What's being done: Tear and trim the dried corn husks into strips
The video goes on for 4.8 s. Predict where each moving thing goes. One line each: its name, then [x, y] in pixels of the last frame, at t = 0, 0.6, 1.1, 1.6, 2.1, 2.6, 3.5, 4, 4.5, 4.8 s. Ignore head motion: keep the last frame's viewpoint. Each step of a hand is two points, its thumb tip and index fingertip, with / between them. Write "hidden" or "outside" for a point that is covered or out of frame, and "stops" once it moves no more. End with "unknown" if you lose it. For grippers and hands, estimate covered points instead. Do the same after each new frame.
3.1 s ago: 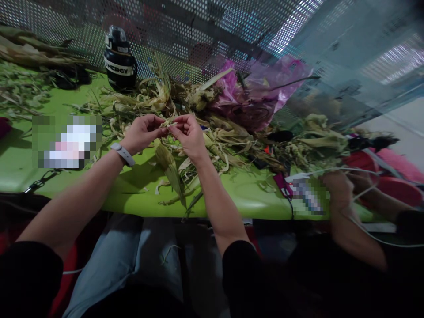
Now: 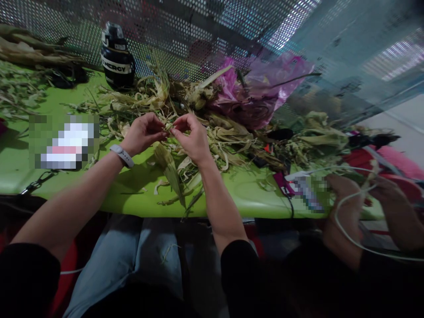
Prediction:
small knotted bundle of pale corn husk strips: [168, 128] [168, 132] [169, 136] [169, 140] [170, 138] [170, 133] [163, 122] stops
left hand: [169, 137]/[159, 129] [168, 140]/[163, 136] [170, 146]/[167, 144] [169, 151]/[168, 148] [175, 144]/[167, 150] [171, 125]/[161, 139] [168, 124]/[159, 132] [170, 125]/[166, 129] [165, 120]/[162, 124] [165, 120]/[164, 119]
right hand: [170, 128]/[175, 125] [169, 129]/[170, 128] [166, 132]/[170, 134] [167, 128]/[170, 130] [163, 127]/[167, 131] [175, 121]/[177, 137] [171, 118]/[167, 137] [169, 120]/[168, 136] [178, 115]/[174, 133] [158, 128]/[159, 136]

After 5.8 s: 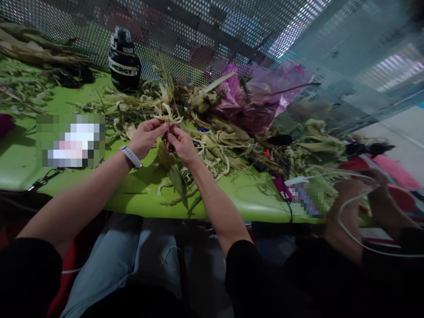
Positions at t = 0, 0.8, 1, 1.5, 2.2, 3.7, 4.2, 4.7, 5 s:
small knotted bundle of pale corn husk strips: [170, 122] [166, 120] [174, 130] [175, 132] [178, 134] [179, 133] [180, 132] [180, 138] [178, 130]
left hand: [173, 125]/[170, 128] [164, 120]/[166, 123] [176, 130]/[173, 136] [179, 143]/[173, 146] [178, 135]/[178, 136] [186, 140]/[179, 140] [181, 135]/[181, 140] [184, 140]/[179, 146] [180, 129]/[176, 136]
right hand: [165, 129]/[167, 139] [181, 123]/[180, 136] [184, 118]/[182, 136] [178, 123]/[180, 135] [179, 124]/[176, 127] [184, 121]/[181, 124] [180, 123]/[178, 131] [179, 123]/[176, 132] [182, 121]/[179, 130]

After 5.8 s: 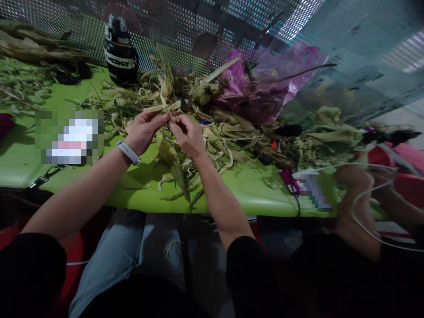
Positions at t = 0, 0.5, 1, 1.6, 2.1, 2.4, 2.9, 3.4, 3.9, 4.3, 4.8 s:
small knotted bundle of pale corn husk strips: [169, 112] [163, 111] [166, 111] [172, 119] [174, 121] [177, 125] [173, 124] [178, 133] [178, 129] [175, 125] [176, 130]
left hand: [172, 117]/[171, 112] [168, 114]/[167, 111] [166, 111]/[167, 107] [172, 117]/[172, 120] [174, 122]/[171, 120] [182, 130]/[175, 129] [178, 126]/[174, 125] [185, 139]/[179, 135] [182, 133]/[178, 133] [176, 124]/[174, 125] [178, 133]/[174, 133]
right hand: [168, 123]/[170, 126] [167, 124]/[169, 136] [164, 127]/[170, 139] [189, 112]/[177, 132] [185, 115]/[181, 133] [183, 111]/[184, 131] [176, 118]/[180, 133] [175, 117]/[184, 133] [182, 113]/[185, 131] stops

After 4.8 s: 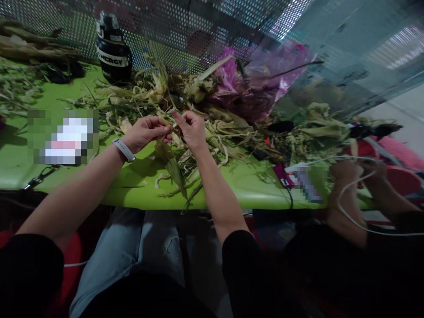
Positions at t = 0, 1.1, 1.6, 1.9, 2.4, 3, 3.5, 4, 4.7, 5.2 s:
small knotted bundle of pale corn husk strips: [171, 128] [170, 119] [162, 116] [163, 119] [160, 118] [161, 117] [164, 119] [171, 122] [168, 115] [152, 105]
left hand: [173, 130]/[169, 131] [172, 126]/[167, 125] [165, 117]/[158, 118] [161, 115]/[163, 118] [164, 118]/[163, 117] [162, 118]/[160, 119] [162, 123]/[165, 127] [171, 128]/[168, 134] [168, 122]/[165, 117] [154, 105]/[151, 106]
right hand: [174, 112]/[180, 126] [175, 109]/[177, 121] [168, 115]/[173, 126] [170, 116]/[175, 125] [172, 114]/[176, 124] [170, 115]/[172, 122] [162, 120]/[167, 129] [169, 114]/[175, 129] [173, 109]/[174, 123] [219, 98]/[203, 112]

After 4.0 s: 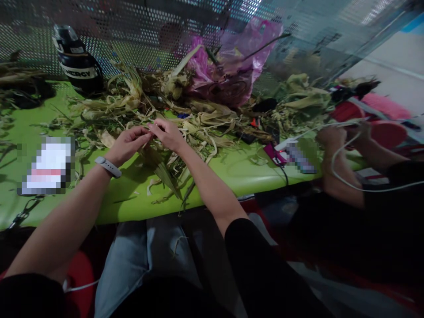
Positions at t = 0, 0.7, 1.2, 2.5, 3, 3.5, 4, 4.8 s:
small knotted bundle of pale corn husk strips: [150, 130] [145, 124] [126, 117] [97, 101] [99, 102] [101, 105] [98, 103] [96, 102]
long broad yellow-green corn husk: [161, 170] [161, 170] [161, 170] [161, 170] [161, 170] [161, 170] [155, 160] [166, 129]
left hand: [150, 136]/[150, 142] [146, 131]/[143, 126] [127, 117]/[125, 119] [100, 106]/[99, 102] [97, 108]/[97, 108] [99, 109]/[99, 105] [95, 109]/[95, 103] [95, 109]/[95, 105]
right hand: [145, 122]/[156, 135] [147, 117]/[154, 129] [192, 97]/[180, 113] [190, 106]/[194, 112] [189, 142]/[190, 143] [185, 138]/[182, 139] [154, 168]/[158, 153] [180, 137]/[180, 134]

